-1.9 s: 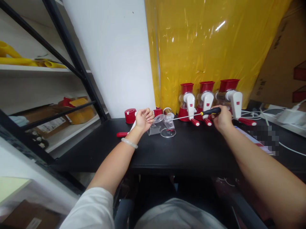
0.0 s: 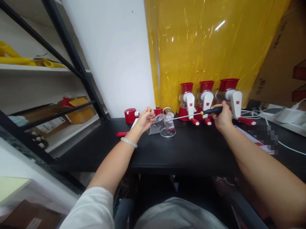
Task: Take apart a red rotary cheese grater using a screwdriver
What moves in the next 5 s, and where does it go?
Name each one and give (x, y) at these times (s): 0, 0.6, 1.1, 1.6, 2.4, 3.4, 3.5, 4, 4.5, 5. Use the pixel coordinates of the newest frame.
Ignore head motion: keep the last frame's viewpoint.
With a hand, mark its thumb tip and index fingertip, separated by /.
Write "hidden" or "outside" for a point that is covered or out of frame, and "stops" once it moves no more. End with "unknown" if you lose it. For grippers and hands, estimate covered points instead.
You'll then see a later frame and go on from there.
left hand: (154, 115)/(147, 113) (154, 115)/(147, 113) (154, 108)/(149, 111) (156, 108)/(150, 111) (160, 110)/(153, 113) (156, 118)/(154, 109) (155, 118)/(154, 109) stops
right hand: (223, 99)/(216, 108) (222, 99)/(215, 108) (216, 104)/(216, 107) (216, 104)/(217, 107) (215, 104)/(217, 107) (218, 100)/(216, 108) (218, 101)/(216, 108) (221, 100)/(216, 108) (220, 101)/(218, 107) (219, 101)/(216, 108)

